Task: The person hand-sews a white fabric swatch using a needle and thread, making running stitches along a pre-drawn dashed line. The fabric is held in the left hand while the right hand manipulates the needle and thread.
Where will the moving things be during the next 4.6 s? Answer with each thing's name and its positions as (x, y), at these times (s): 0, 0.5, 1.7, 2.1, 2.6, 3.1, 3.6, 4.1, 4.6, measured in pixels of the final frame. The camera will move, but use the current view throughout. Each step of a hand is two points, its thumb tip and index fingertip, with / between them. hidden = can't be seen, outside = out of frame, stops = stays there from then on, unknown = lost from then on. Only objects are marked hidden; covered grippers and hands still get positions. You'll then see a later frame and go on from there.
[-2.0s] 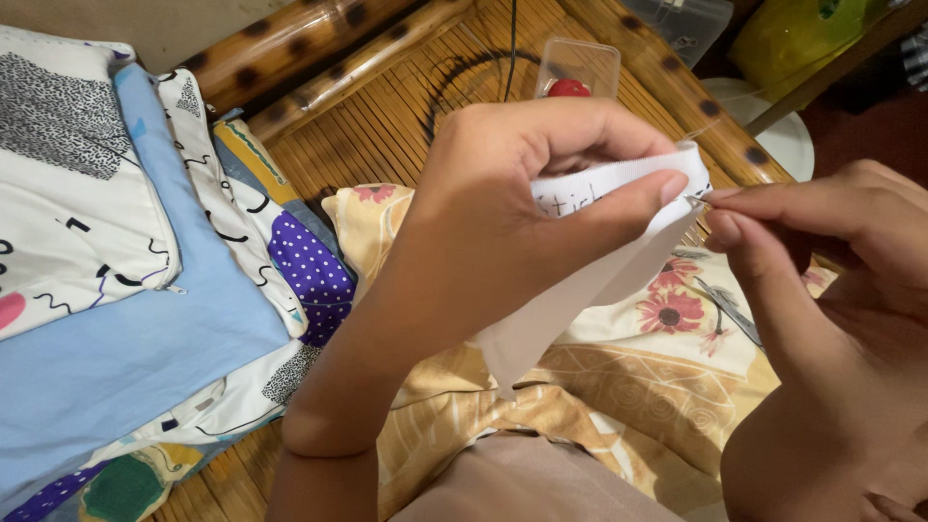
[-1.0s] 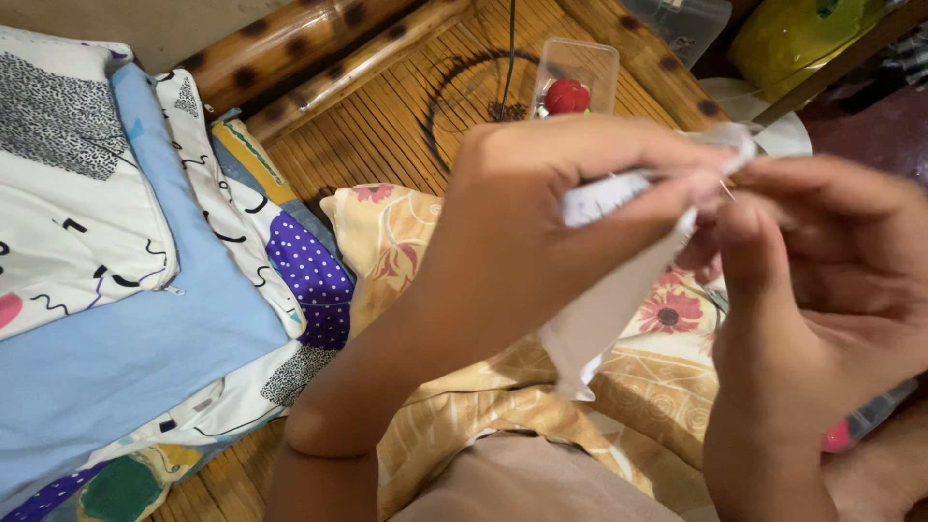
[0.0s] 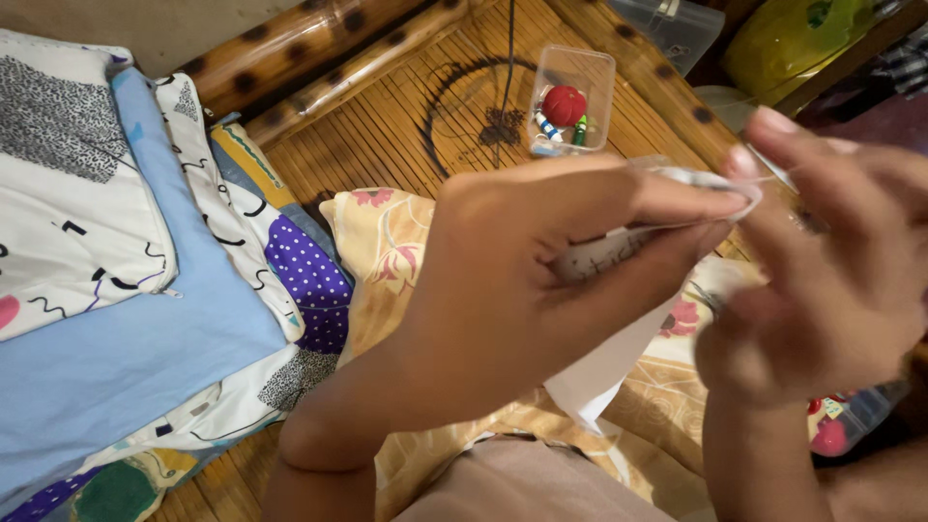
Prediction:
white fabric swatch: (631, 334) (625, 349) (644, 313) (657, 292) (653, 299) (655, 297) (652, 303) (650, 299) (649, 296)
sewing needle with black thread: (768, 165) (728, 293) hidden hidden hidden hidden hidden hidden hidden
left hand: (706, 250)/(723, 210) (709, 280)/(727, 252) (719, 248)/(731, 250) (709, 214)/(716, 213) (708, 211)/(712, 211) (697, 210)/(702, 212) (704, 211)/(707, 206) (709, 207)/(708, 211) (705, 203)/(705, 202)
right hand: (741, 226)/(741, 158) (789, 199)/(732, 237) (797, 140)/(792, 150) (716, 233)/(729, 219) (717, 238)/(724, 227) (717, 238)/(727, 235) (710, 235)/(707, 235) (708, 237)/(702, 243) (707, 242)/(703, 249)

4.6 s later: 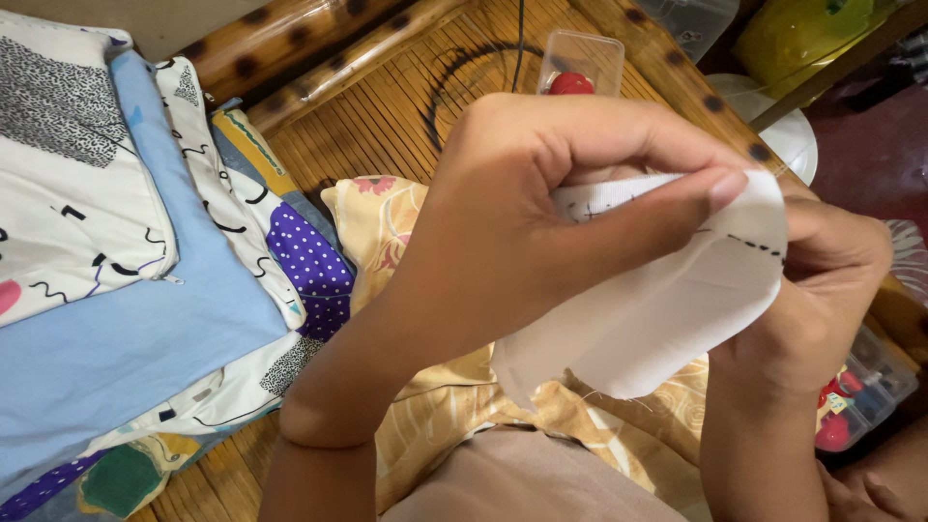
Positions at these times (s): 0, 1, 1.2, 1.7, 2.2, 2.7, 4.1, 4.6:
white fabric swatch: (660, 293) (675, 317) (662, 298) (603, 292) (623, 267) (582, 268) (595, 273) (594, 272)
sewing needle with black thread: hidden (777, 244) (746, 221) (707, 225) (803, 285) hidden (725, 206) (718, 205)
left hand: (722, 197)/(722, 197) (740, 223)/(736, 217) (717, 195)/(712, 185) (683, 176)/(683, 176) (660, 185)/(664, 183) (659, 148)/(661, 148) (700, 150)/(688, 161) (688, 161)/(679, 170)
right hand: (719, 238)/(714, 245) (745, 245)/(712, 236) (713, 213)/(699, 193) (680, 213)/(722, 199) (786, 275)/(823, 274) (808, 290)/(836, 283) (758, 235)/(778, 214) (746, 238)/(767, 218)

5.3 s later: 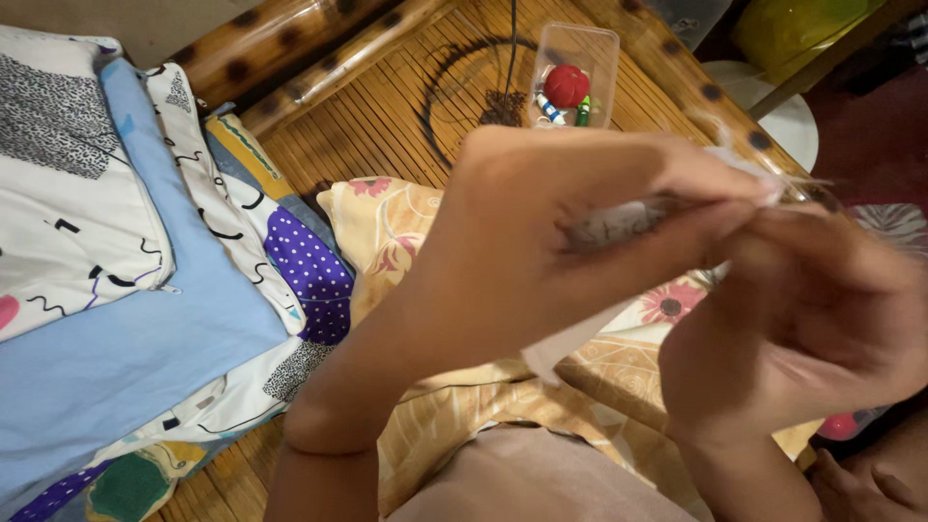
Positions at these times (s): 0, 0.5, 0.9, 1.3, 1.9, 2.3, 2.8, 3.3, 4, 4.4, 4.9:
white fabric swatch: (609, 312) (643, 316) (632, 320) (619, 304) (625, 301) (639, 299) (645, 310) (643, 305) (637, 298) stops
sewing needle with black thread: (726, 253) (735, 291) (722, 177) hidden hidden hidden hidden hidden hidden hidden hidden
left hand: (721, 230)/(722, 209) (730, 253)/(743, 224) (712, 242)/(711, 236) (697, 235)/(697, 241) (683, 227)/(684, 233) (703, 210)/(719, 214) (730, 264)/(756, 250) (721, 223)/(732, 215) (711, 208)/(715, 216) (709, 207)/(717, 210) (710, 205)/(717, 205)
right hand: (718, 231)/(738, 221) (721, 220)/(693, 226) (757, 156)/(720, 177) (806, 97)/(775, 126) (887, 111)/(874, 138) outside/(851, 210) (769, 207)/(764, 207) (712, 233)/(705, 223) (707, 230)/(696, 213) (704, 238)/(698, 225) (703, 236)/(701, 224)

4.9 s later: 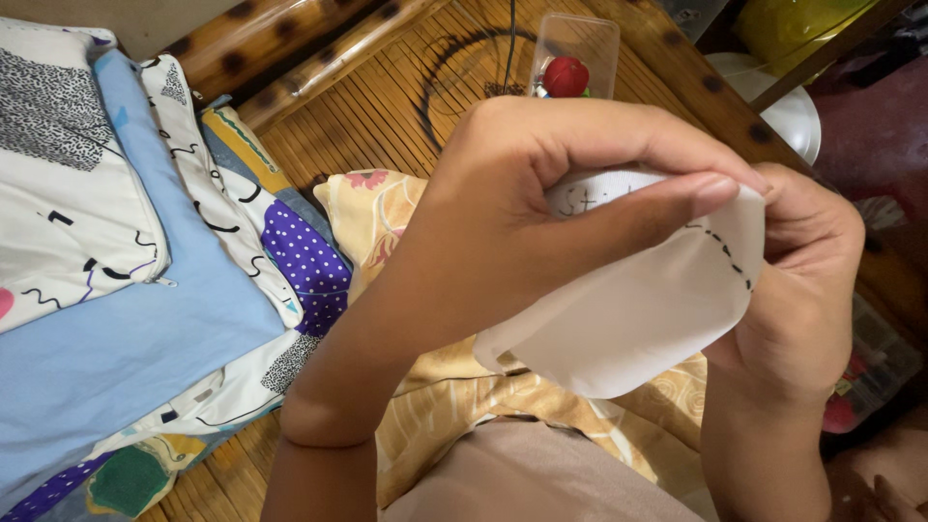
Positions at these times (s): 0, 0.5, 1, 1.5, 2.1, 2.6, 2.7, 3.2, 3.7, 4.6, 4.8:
white fabric swatch: (638, 293) (653, 298) (654, 292) (631, 296) (626, 323) (621, 291) (620, 276) (643, 291) (644, 293) (663, 235) (633, 330)
sewing needle with black thread: hidden hidden (725, 215) (733, 224) hidden hidden hidden hidden (734, 256) hidden hidden
left hand: (719, 203)/(726, 202) (731, 206)/(733, 208) (734, 202)/(729, 202) (713, 184)/(726, 174) (743, 207)/(747, 200) (713, 171)/(720, 157) (695, 170)/(713, 150) (712, 206)/(721, 195) (734, 201)/(733, 198) (766, 216)/(769, 207) (757, 224)/(761, 217)
right hand: (709, 233)/(706, 220) (735, 232)/(696, 213) (725, 242)/(690, 228) (819, 231)/(834, 166) (793, 267)/(847, 227) (802, 275)/(846, 247) (804, 278)/(845, 252) (765, 282)/(799, 266) (721, 285)/(755, 280) (709, 265)/(753, 260) (715, 262)/(740, 248)

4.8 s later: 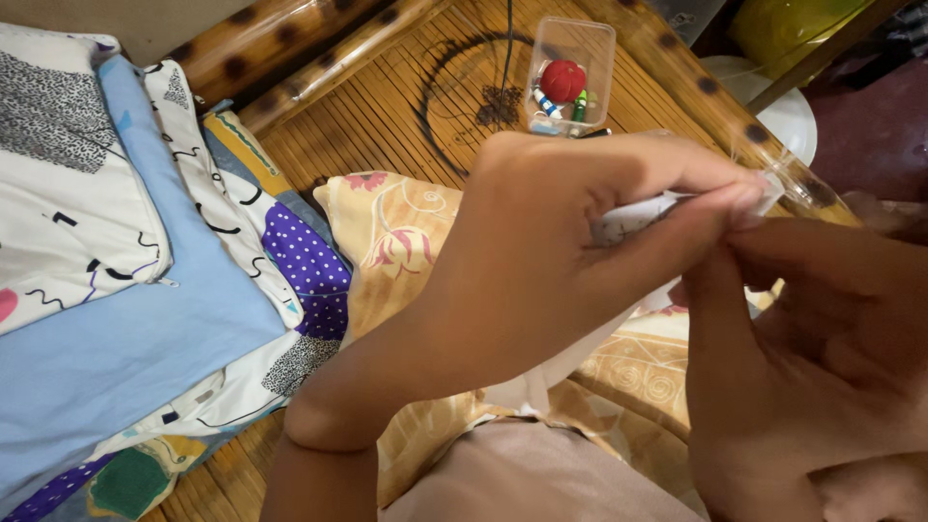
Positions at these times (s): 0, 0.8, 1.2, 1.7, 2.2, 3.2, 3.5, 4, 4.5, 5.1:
white fabric swatch: (616, 319) (625, 303) (624, 306) (616, 339) (632, 349) (643, 335) (634, 315) (641, 298) (629, 294) (619, 292)
sewing needle with black thread: hidden (792, 311) (781, 321) (756, 309) (735, 300) (749, 184) (753, 152) hidden hidden hidden
left hand: (729, 212)/(734, 206) (719, 199)/(724, 188) (727, 206)/(732, 195) (714, 247)/(730, 224) (721, 282)/(748, 247) (705, 268)/(728, 239) (700, 246)/(724, 237) (712, 232)/(726, 205) (703, 192)/(712, 187) (706, 187)/(725, 191)
right hand: (698, 254)/(721, 240) (736, 301)/(776, 276) (741, 310)/(787, 277) (733, 321)/(778, 269) (726, 282)/(671, 226) (722, 146)/(693, 161) (766, 112)/(738, 135) (702, 198)/(644, 189) (681, 221)/(669, 231) (677, 227)/(679, 244)

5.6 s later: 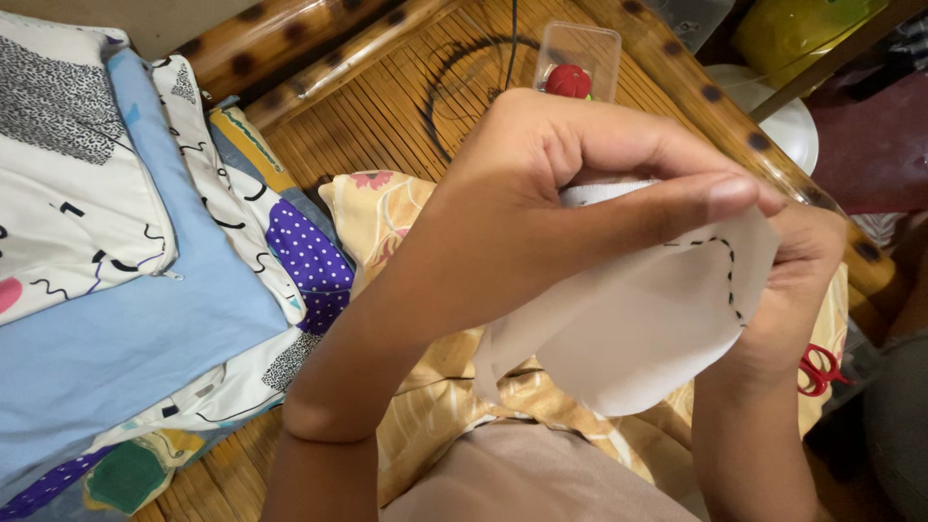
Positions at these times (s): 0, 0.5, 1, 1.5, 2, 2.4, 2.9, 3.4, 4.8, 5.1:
white fabric swatch: (638, 302) (632, 294) (647, 295) (644, 303) (638, 298) (653, 303) (643, 307) (631, 283) (616, 263) (600, 263)
left hand: (742, 206)/(746, 218) (730, 207)/(738, 220) (743, 209)/(746, 217) (742, 217)/(754, 227) (746, 209)/(754, 222) (752, 226)/(769, 234) (765, 233)/(765, 237) (703, 196)/(714, 190) (702, 188)/(721, 181) (688, 186)/(709, 181)
right hand: (693, 236)/(689, 259) (691, 232)/(691, 262) (690, 231)/(687, 249) (690, 230)/(685, 253) (691, 233)/(692, 257) (705, 235)/(701, 256) (710, 227)/(696, 250) (863, 207)/(875, 169) (738, 247)/(777, 228) (686, 255)/(705, 242)

